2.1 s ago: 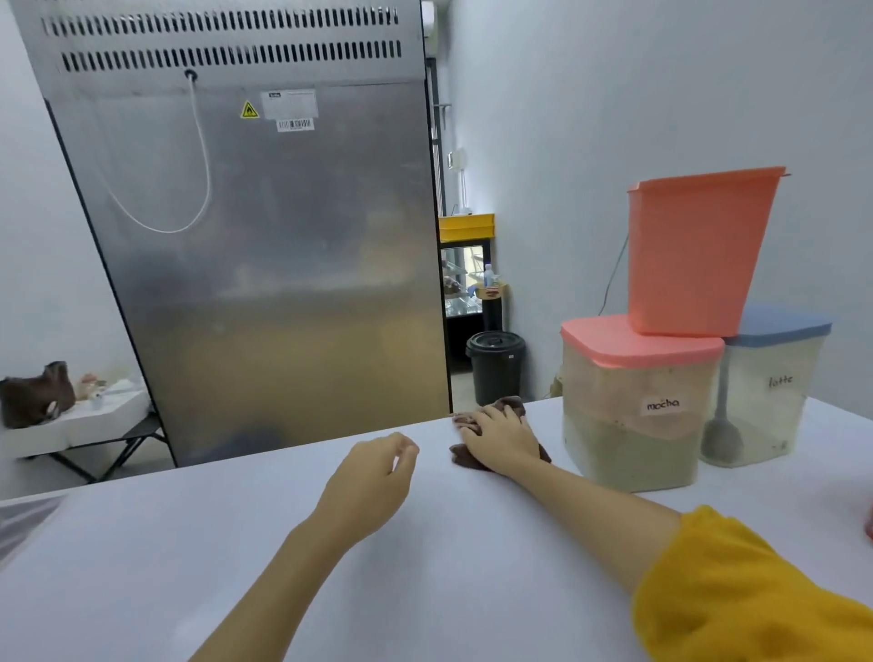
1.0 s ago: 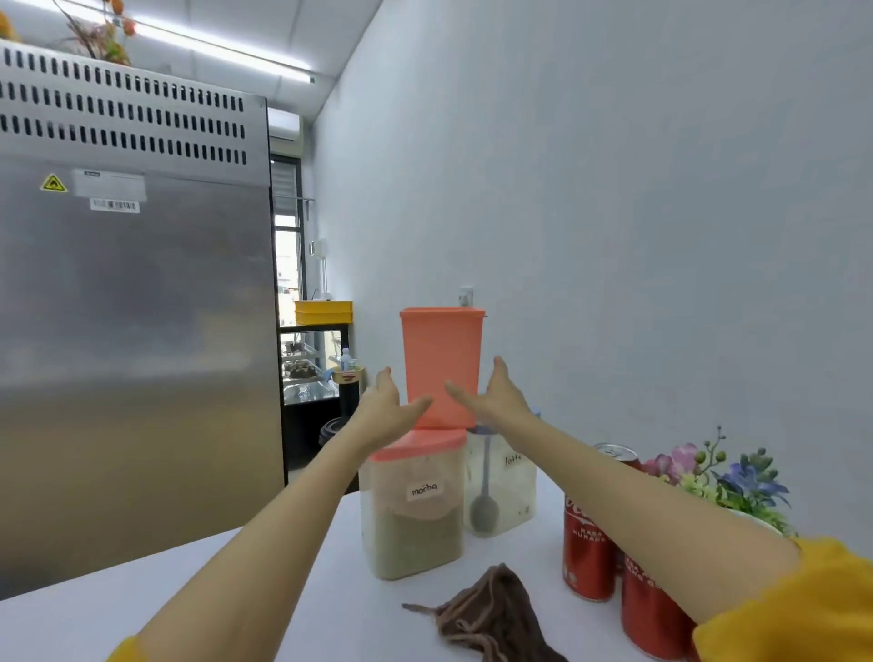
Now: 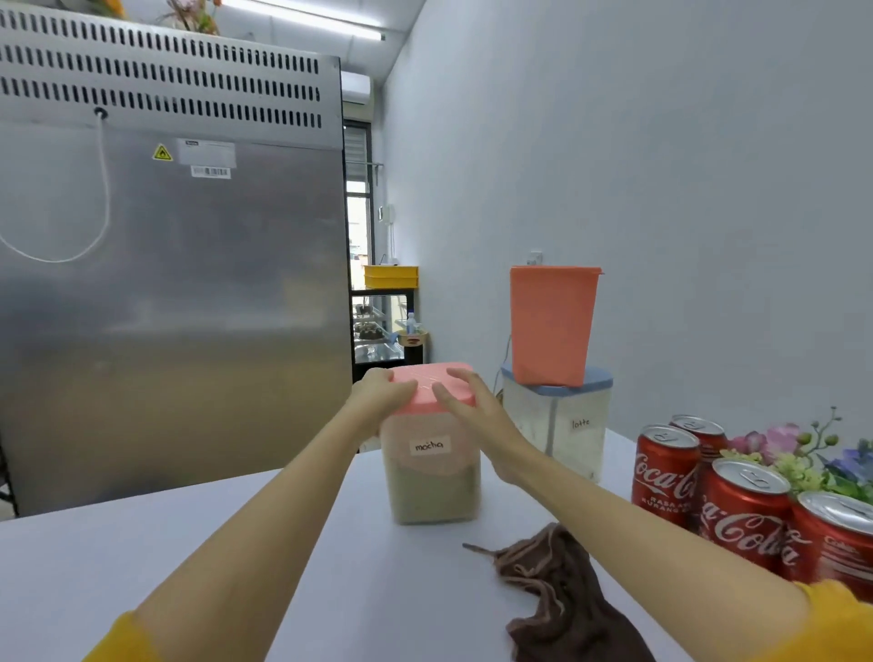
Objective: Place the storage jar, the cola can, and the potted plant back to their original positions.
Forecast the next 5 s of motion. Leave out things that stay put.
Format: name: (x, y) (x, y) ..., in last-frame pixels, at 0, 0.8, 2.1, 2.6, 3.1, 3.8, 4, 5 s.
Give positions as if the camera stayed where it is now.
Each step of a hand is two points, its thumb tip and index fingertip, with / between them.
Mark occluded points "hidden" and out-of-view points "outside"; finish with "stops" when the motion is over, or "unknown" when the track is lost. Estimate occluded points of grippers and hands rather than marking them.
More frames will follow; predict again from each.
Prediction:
pink-lidded mocha container: (431, 445) outside hidden hidden outside stops
blue-lidded latte container: (559, 423) (559, 423) (559, 423) (559, 423) (559, 423) (559, 423) (559, 423) (531, 423)
salmon-orange plastic container: (552, 325) (552, 325) (552, 325) (493, 308) (20, 281) outside stops
left hand: (410, 382)/(405, 385) outside (552, 308)/(479, 290) (499, 316)/(451, 281) outside outside outside (535, 386)/(520, 369)
right hand: (434, 382)/(444, 365) outside (564, 309)/(631, 299) (501, 314)/(524, 293) outside/(83, 267) outside (7, 346)/(91, 301) (548, 373)/(557, 364)

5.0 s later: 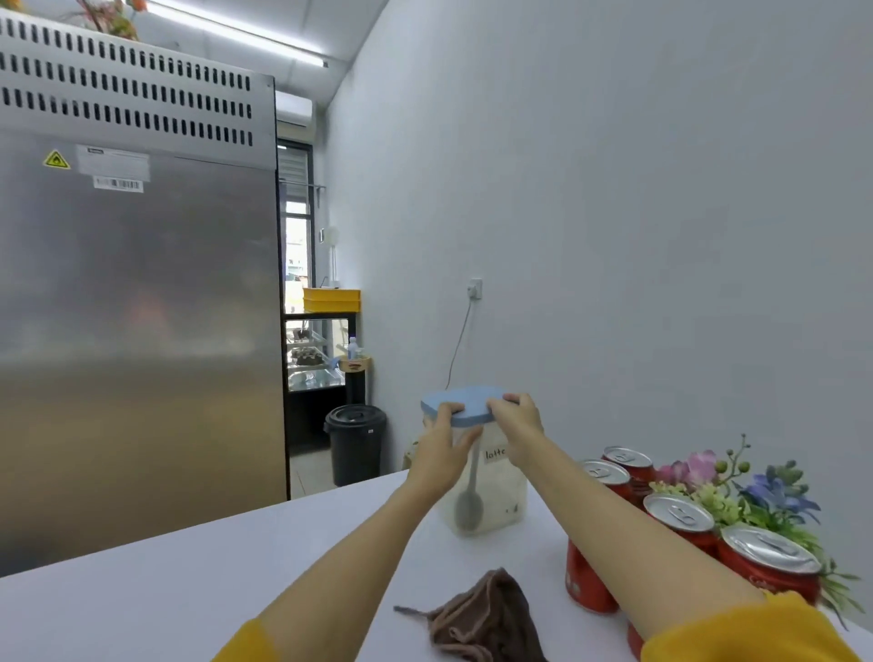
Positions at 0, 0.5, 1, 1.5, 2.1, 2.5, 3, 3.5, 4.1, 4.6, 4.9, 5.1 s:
blue-lidded latte container: (475, 461) (167, 444) outside outside stops
red Coca-Cola can: (678, 532) (678, 532) (678, 532) (678, 532) (678, 532) (678, 532) (678, 532) (678, 532) (678, 532) (635, 577) (479, 501) (305, 528)
red Coca-Cola can: (771, 571) (771, 571) (771, 571) (771, 571) (771, 571) (771, 571) (771, 571) (771, 571) (771, 571) (764, 656) (655, 547) (414, 522)
left hand: (477, 423)/(462, 405) (158, 408)/(121, 385) outside outside outside outside outside outside (646, 518)/(634, 464) (700, 585)/(673, 539) (504, 462)/(482, 439) (307, 467)/(288, 447)
right hand: (491, 408)/(499, 398) (152, 388)/(203, 366) outside outside outside outside outside outside/(42, 389) (677, 485)/(724, 450) (698, 559)/(758, 549) (582, 449)/(630, 426) (378, 420)/(409, 412)

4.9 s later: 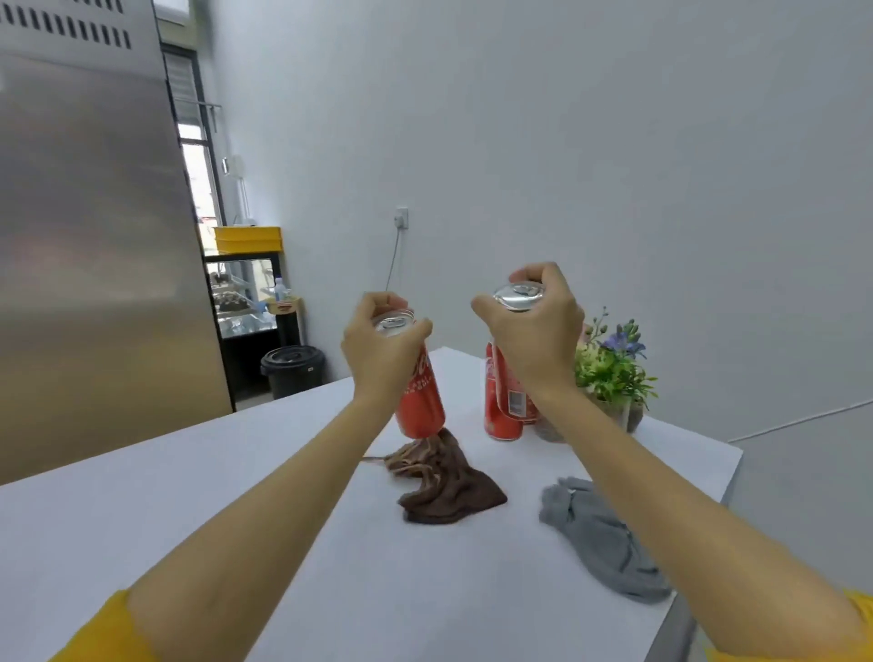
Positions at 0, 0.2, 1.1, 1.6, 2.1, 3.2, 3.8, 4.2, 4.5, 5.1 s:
red Coca-Cola can: (411, 375) (261, 410) outside outside outside stops
red Coca-Cola can: (520, 355) (356, 370) (27, 451) (22, 446) (16, 439) stops
red Coca-Cola can: (499, 403) (499, 403) (499, 403) (499, 403) (499, 403) (422, 354) (218, 418) (206, 429) (198, 438) (180, 455)
red Coca-Cola can: (521, 356) (521, 356) (521, 356) (521, 356) (521, 356) (511, 374) (313, 387) (265, 387) (227, 386) (147, 386)
left hand: (424, 324)/(407, 306) (270, 338)/(251, 326) (14, 425)/(21, 412) (18, 422)/(20, 415) (139, 291)/(128, 273) (443, 317)/(413, 303) (247, 352)/(216, 350) unknown
right hand: (475, 301)/(507, 282) (324, 297)/(348, 292) outside unknown

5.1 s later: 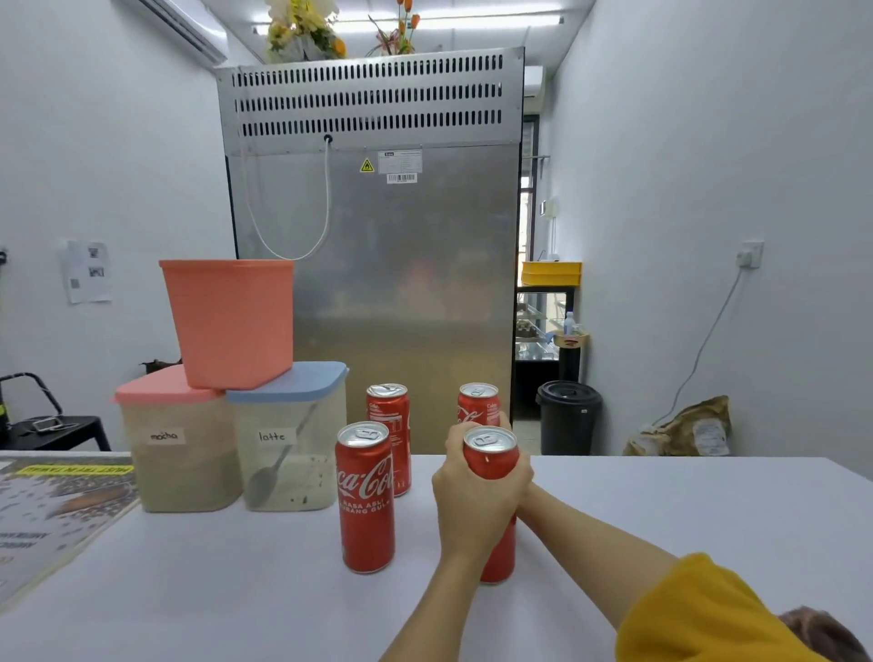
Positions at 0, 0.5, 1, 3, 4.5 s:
pale green plant in pebble pot: outside outside outside (611, 500) (609, 514)
bright green plant in pebble pot: outside outside outside (561, 438) (573, 436)
left hand: (527, 458)/(485, 425) (627, 392)/(540, 339) outside (631, 551)/(571, 481) outside
right hand: (485, 430)/(442, 447) (620, 420)/(638, 383) outside (599, 481)/(617, 448) outside

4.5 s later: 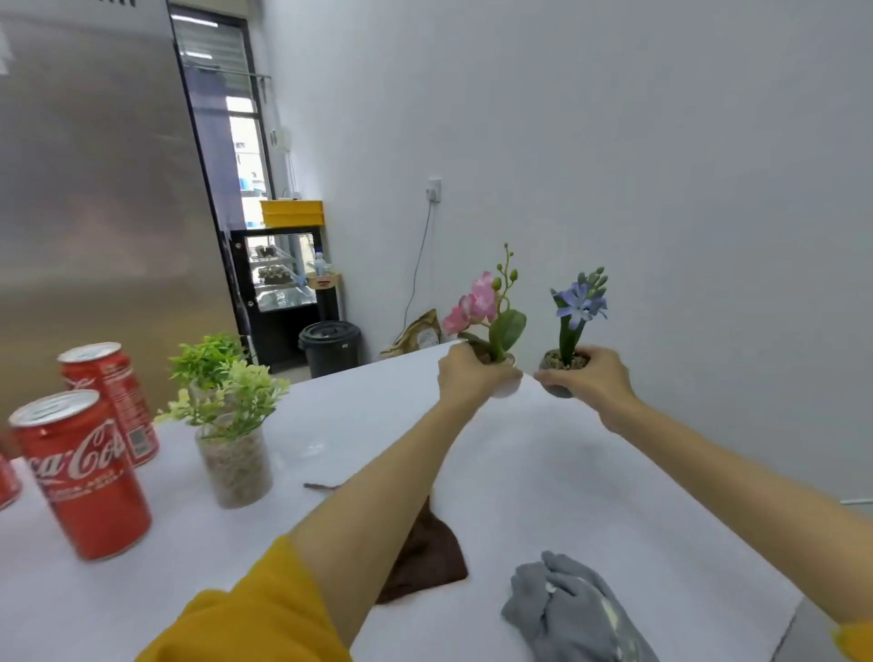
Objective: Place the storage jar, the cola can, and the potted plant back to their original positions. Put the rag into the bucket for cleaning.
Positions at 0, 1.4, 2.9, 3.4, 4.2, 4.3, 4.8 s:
brown rag: (420, 553) (420, 553) (439, 414) (566, 575) (661, 557) (561, 542) outside
pink orchid in white pot: (491, 334) (319, 389) (322, 399) stops
blue flower in small pot: (573, 334) (289, 336) stops
gray rag: (573, 611) hidden (649, 516) (631, 498) (748, 496) (726, 490) (647, 494)
left hand: (514, 364)/(500, 358) (347, 432)/(326, 413) (451, 397)/(442, 386) (608, 564)/(602, 514) (692, 538)/(702, 504) (594, 518)/(598, 483) outside/(580, 586)
right hand: (534, 380)/(549, 370) (306, 389)/(326, 377) (647, 460)/(644, 440) (660, 470)/(657, 443) (811, 462)/(811, 442) (793, 459)/(792, 442) (721, 482)/(708, 457)

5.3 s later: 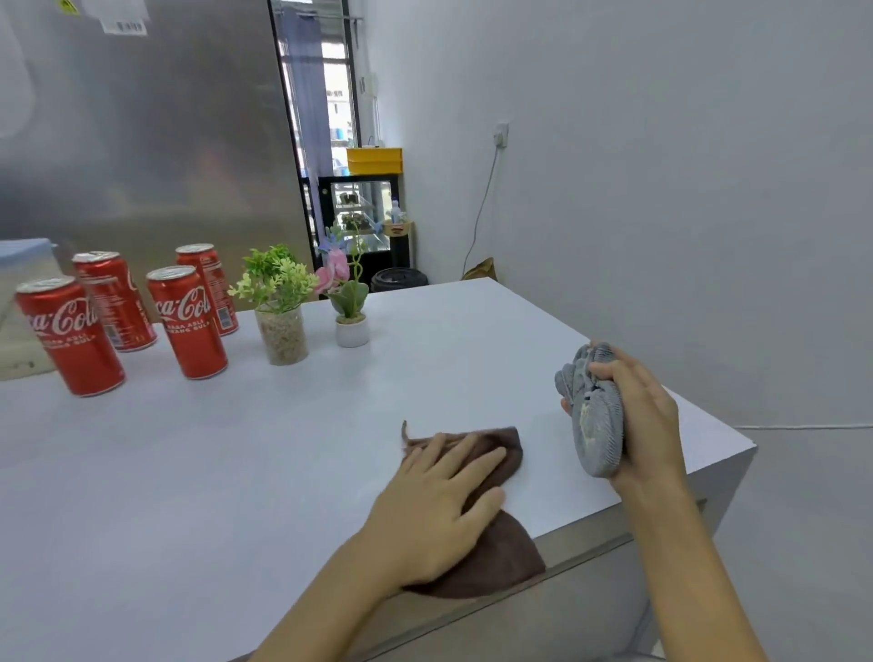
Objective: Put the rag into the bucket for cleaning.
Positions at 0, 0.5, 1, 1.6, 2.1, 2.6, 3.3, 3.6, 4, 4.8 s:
brown rag: (475, 512) (541, 425) (586, 401) stops
gray rag: (593, 410) (728, 453) (784, 608) outside outside outside outside outside outside outside
left hand: (497, 483)/(500, 440) (580, 410)/(544, 384) (792, 499)/(763, 506) outside outside outside outside outside outside outside
right hand: (589, 367)/(587, 349) (725, 407)/(725, 393) (822, 550)/(774, 548) outside outside outside outside outside outside outside

